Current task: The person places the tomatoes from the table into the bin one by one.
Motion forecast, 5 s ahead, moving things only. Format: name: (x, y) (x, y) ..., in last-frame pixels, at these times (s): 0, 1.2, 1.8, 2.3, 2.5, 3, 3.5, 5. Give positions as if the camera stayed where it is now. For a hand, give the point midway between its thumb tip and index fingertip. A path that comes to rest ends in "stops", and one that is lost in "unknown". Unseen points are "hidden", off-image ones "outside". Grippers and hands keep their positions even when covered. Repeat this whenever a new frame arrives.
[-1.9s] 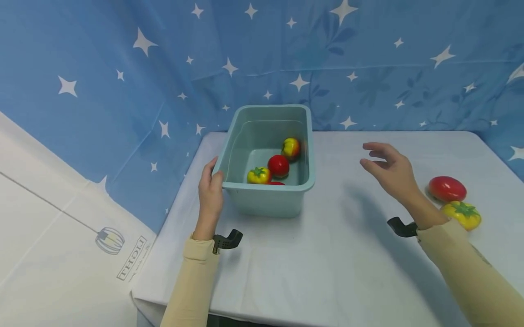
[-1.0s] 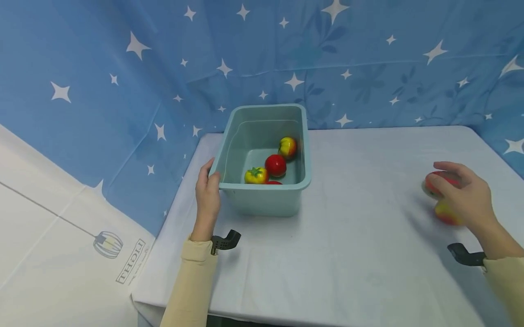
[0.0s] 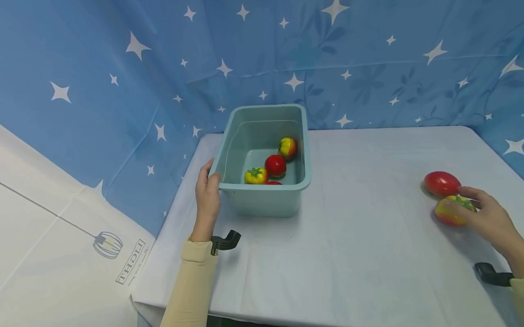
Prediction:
yellow-red tomato with green stem: (454, 210) (436, 190) (398, 176) (366, 165) (355, 161) (331, 151) (317, 138) (273, 151)
right hand: (463, 198) (438, 183) (399, 170) (368, 159) (356, 155) (332, 144) (319, 131) (271, 150)

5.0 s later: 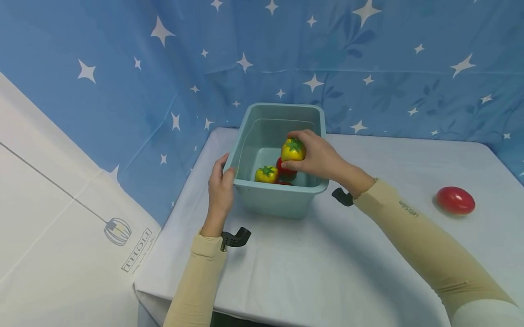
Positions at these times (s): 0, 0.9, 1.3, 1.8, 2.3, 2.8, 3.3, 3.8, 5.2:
yellow-red tomato with green stem: (293, 152) (301, 181) stops
red tomato: (455, 201) (455, 201) (455, 201) (455, 201) (455, 201) (455, 201) (460, 200) (461, 199) (404, 165)
right hand: (290, 150) (318, 141) (339, 139) (377, 146) (424, 153) (453, 171) (463, 189) (463, 196) (406, 161)

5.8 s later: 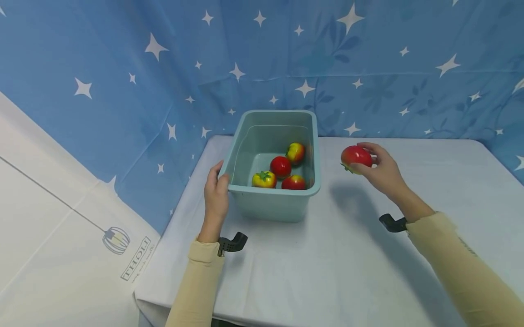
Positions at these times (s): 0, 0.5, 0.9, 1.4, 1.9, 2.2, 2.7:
red tomato: (356, 158) (337, 150) (329, 134) (308, 131) (287, 141) (279, 170) (288, 181)
right hand: (360, 156) (341, 147) (332, 132) (310, 128) (289, 140) (285, 150) (288, 151)

